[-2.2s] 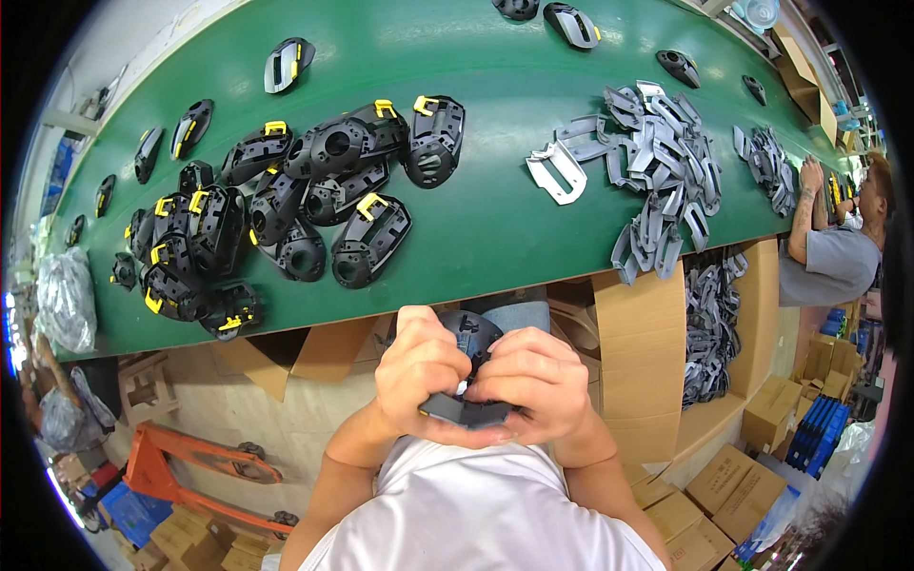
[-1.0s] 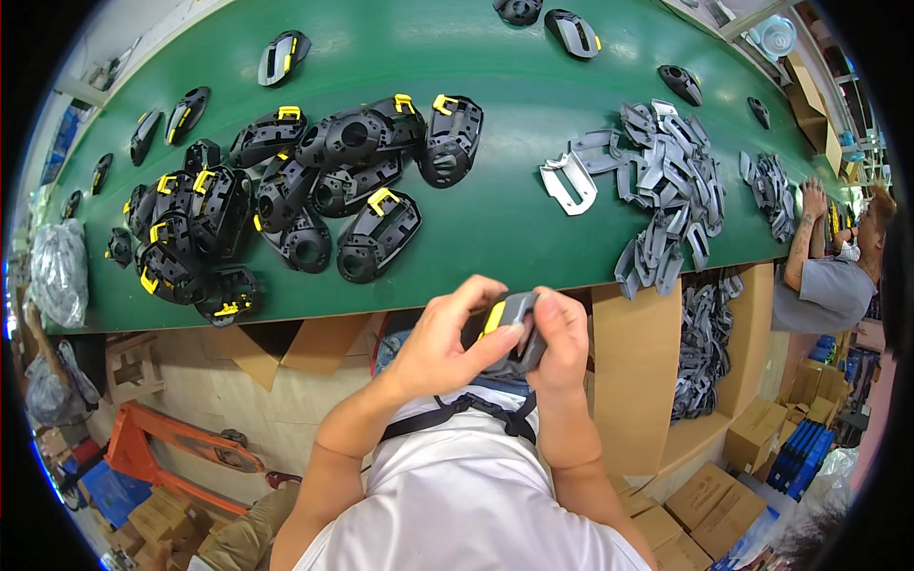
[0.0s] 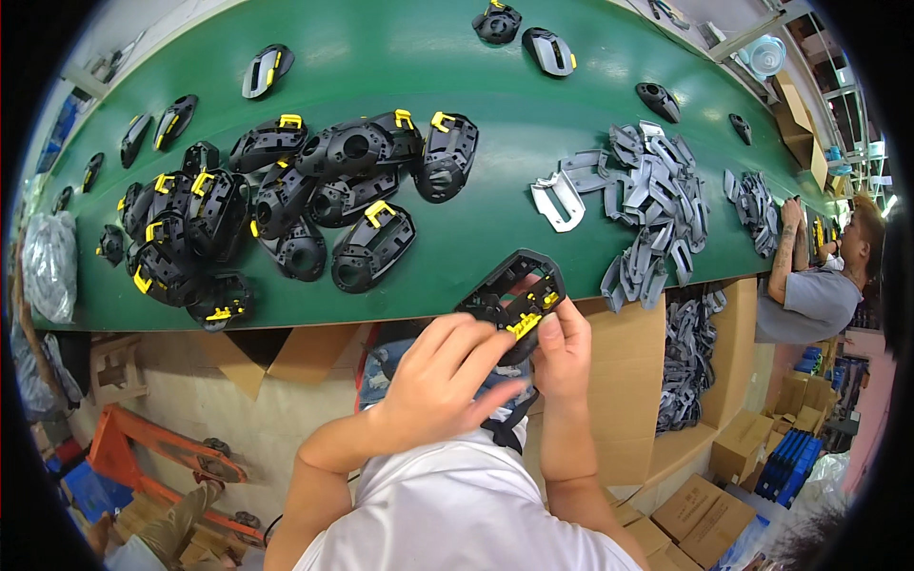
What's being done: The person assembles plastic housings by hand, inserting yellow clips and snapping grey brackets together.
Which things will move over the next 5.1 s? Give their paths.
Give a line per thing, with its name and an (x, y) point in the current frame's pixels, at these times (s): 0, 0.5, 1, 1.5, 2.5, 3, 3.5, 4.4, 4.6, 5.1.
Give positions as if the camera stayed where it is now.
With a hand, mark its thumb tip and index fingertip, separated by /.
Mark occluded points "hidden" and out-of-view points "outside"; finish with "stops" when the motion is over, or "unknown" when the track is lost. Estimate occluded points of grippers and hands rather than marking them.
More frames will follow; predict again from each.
black housing with yellow clip and grey bracket: (511, 303) (498, 335) (493, 320) (490, 311) (488, 313) (501, 358) (477, 316) (476, 335) (488, 342) (490, 318)
left hand: (512, 374)/(504, 337) (472, 309)/(471, 312) (469, 303)/(480, 273) (457, 304)/(467, 270) (491, 321)/(476, 285) (485, 340)/(495, 324) (444, 305)/(475, 292) (452, 329)/(465, 323) (458, 333)/(475, 326) (471, 313)/(470, 308)
right hand: (544, 319)/(530, 276) (543, 323)/(507, 304) (534, 349)/(515, 305) (528, 350)/(502, 331) (552, 358)/(530, 298) (548, 316)/(520, 331) (520, 333)/(510, 306) (516, 342)/(498, 326) (520, 351)/(510, 334) (525, 332)/(508, 319)

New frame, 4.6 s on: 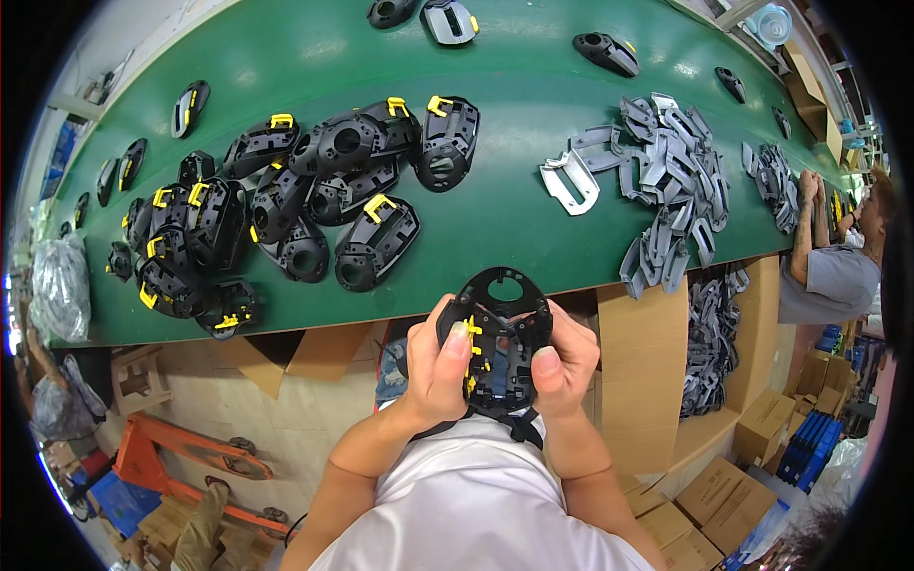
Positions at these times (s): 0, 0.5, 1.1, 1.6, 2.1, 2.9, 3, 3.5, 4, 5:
black housing with yellow clip and grey bracket: (497, 340) (498, 318) (474, 302) (243, 11) (184, 80) stops
grey slotted bracket: (568, 183) (568, 183) (568, 183) (568, 183) (554, 182) (537, 288) (520, 285) (497, 322) (501, 324) (549, 350)
left hand: (464, 333)/(484, 323) (477, 312)/(477, 305) (439, 297)/(438, 242) (340, 45)/(302, 58) (310, 34)/(292, 17) (533, 273)/(534, 258) (520, 256)/(514, 248) (509, 259)/(487, 302) (493, 271)/(474, 306) (551, 304)/(537, 343)
right hand: (530, 351)/(520, 330) (535, 330)/(519, 314) (497, 330)/(518, 285) (549, 255)/(570, 213) (553, 208)/(574, 174) (555, 284)/(530, 287) (538, 291)/(529, 293) (523, 297)/(518, 304) (526, 289)/(508, 317) (568, 317)/(551, 344)

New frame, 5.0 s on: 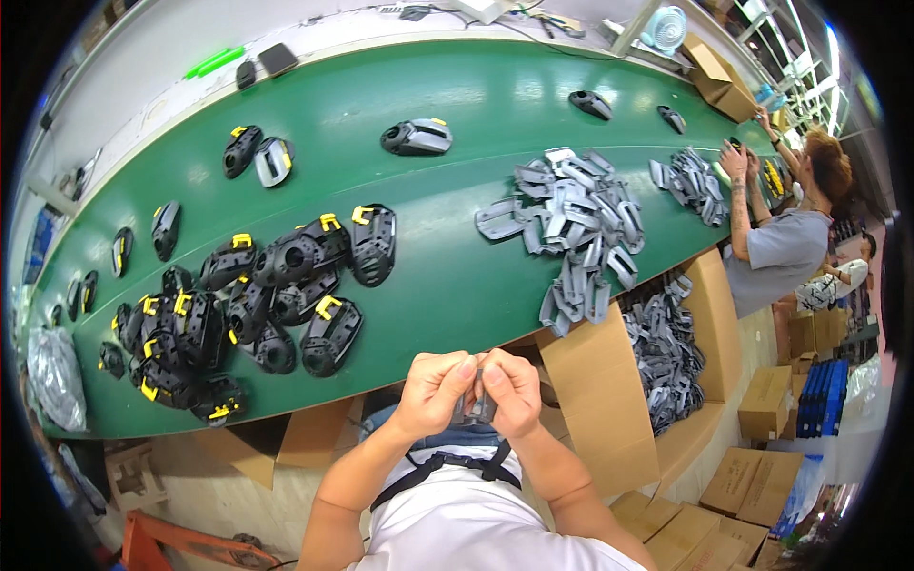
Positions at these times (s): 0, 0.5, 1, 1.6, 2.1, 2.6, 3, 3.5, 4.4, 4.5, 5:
left hand: (472, 359)/(472, 394) (464, 361)/(466, 382) (465, 363)/(467, 376) (465, 371)/(465, 383) (464, 364)/(466, 383) (464, 366)/(464, 386) (468, 375)/(467, 387) (466, 365)/(469, 388) (467, 375)/(468, 393) stops

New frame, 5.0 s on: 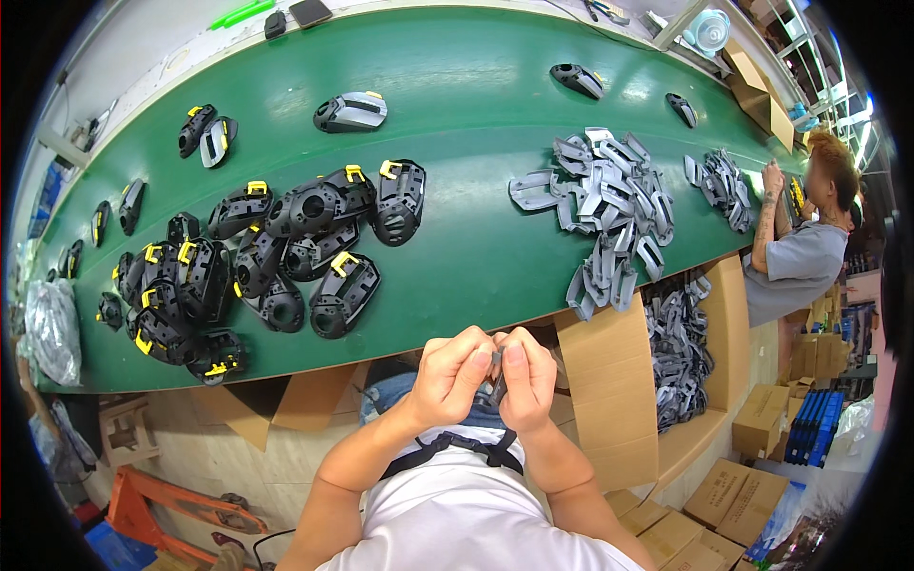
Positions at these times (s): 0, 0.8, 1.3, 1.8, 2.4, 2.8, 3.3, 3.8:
grey slotted bracket: (496, 377) (490, 376) (457, 326) (455, 355) (457, 371) (470, 356) (463, 343) (491, 345)
left hand: (490, 351)/(488, 366) (485, 347)/(487, 362) (435, 297)/(432, 292) (444, 307)/(433, 308) (453, 333)/(434, 340) (457, 310)/(449, 317) (459, 293)/(456, 303) (476, 303)/(484, 321)
right hand: (514, 347)/(505, 372) (504, 350)/(497, 372) (466, 327)/(471, 303) (471, 342)/(469, 333) (471, 357)/(478, 352) (489, 329)/(485, 321) (488, 316)/(477, 315) (508, 322)/(499, 327)

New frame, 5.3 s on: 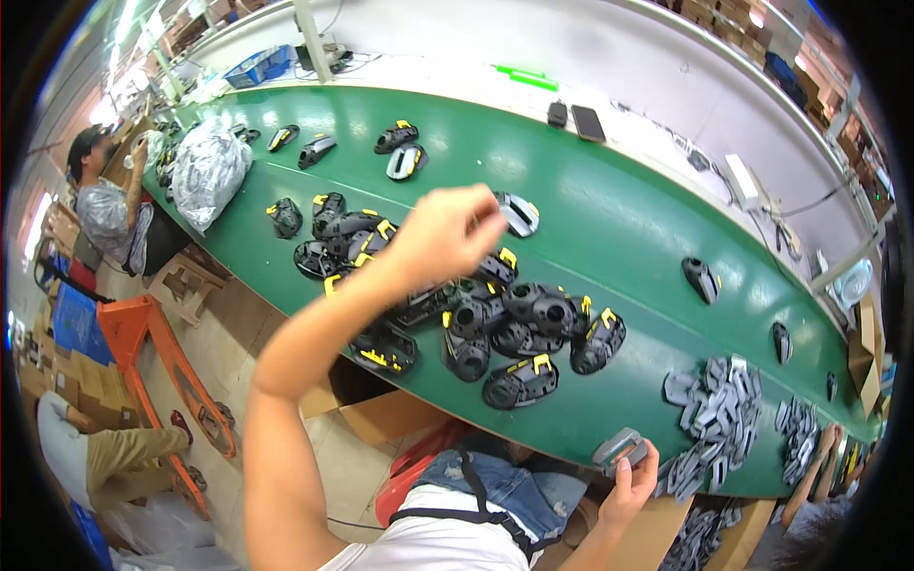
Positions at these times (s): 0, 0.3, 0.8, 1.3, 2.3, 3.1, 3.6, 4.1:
grey slotted bracket: (620, 451) (608, 427) (592, 425) (598, 422) (605, 450) (595, 457) (595, 469) (602, 432)
black housing with yellow clip: (396, 137) (396, 137) (365, 130) (619, 213) (593, 449) (589, 455) (594, 466) (599, 441)
left hand: (497, 226)/(488, 220) (373, 153)/(370, 148) (367, 141)/(357, 134) (613, 251)/(623, 190) (587, 460)/(592, 428) (589, 463)/(588, 438) (589, 470)/(592, 454) (602, 439)/(602, 428)
right hand: (629, 457)/(639, 439) (618, 432)/(631, 421) (592, 431)/(604, 419) (601, 426)/(613, 414) (601, 457)/(638, 431) (612, 463)/(607, 445) (621, 466)/(616, 452) (600, 457)/(608, 432)

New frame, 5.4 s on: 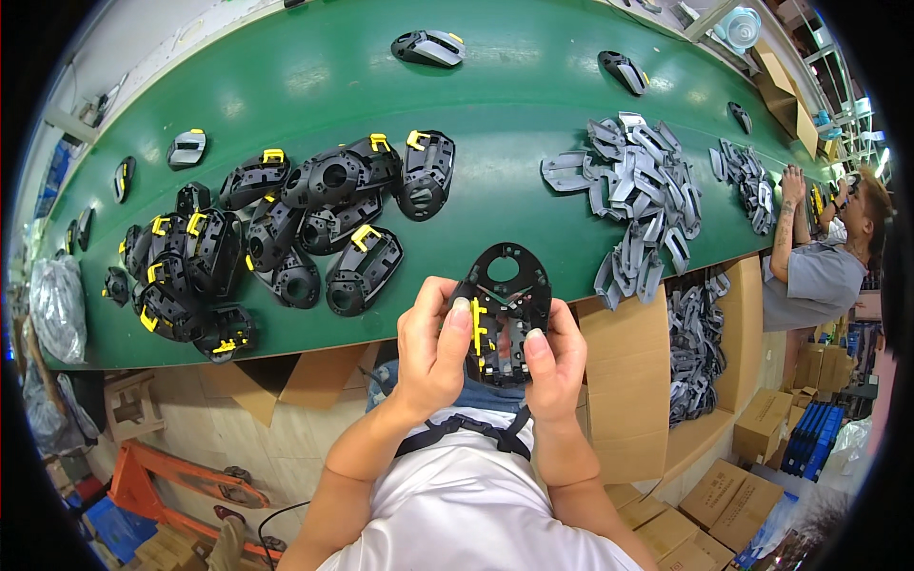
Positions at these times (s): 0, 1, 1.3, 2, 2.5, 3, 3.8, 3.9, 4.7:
black housing with yellow clip: (501, 314) (497, 327) (492, 331) (484, 248) (518, 46) stops
grey slotted bracket: (566, 171) (566, 171) (566, 171) (566, 171) (566, 171) (548, 171) (504, 358) stops
left hand: (467, 304)/(477, 295) (461, 317)/(473, 322) (446, 321)/(470, 313) (420, 295)/(430, 286) (429, 348)/(432, 338) (459, 315)/(462, 308) (497, 322)/(494, 338) (508, 325)/(502, 341) (491, 339)/(493, 356)
right hand: (526, 335)/(526, 301) (524, 343)/(504, 314) (517, 351)/(516, 315) (513, 258)/(524, 234) (498, 184)/(508, 157) (566, 185)/(549, 157) (508, 329)/(505, 345) (515, 325)/(508, 345) (530, 331)/(514, 361)

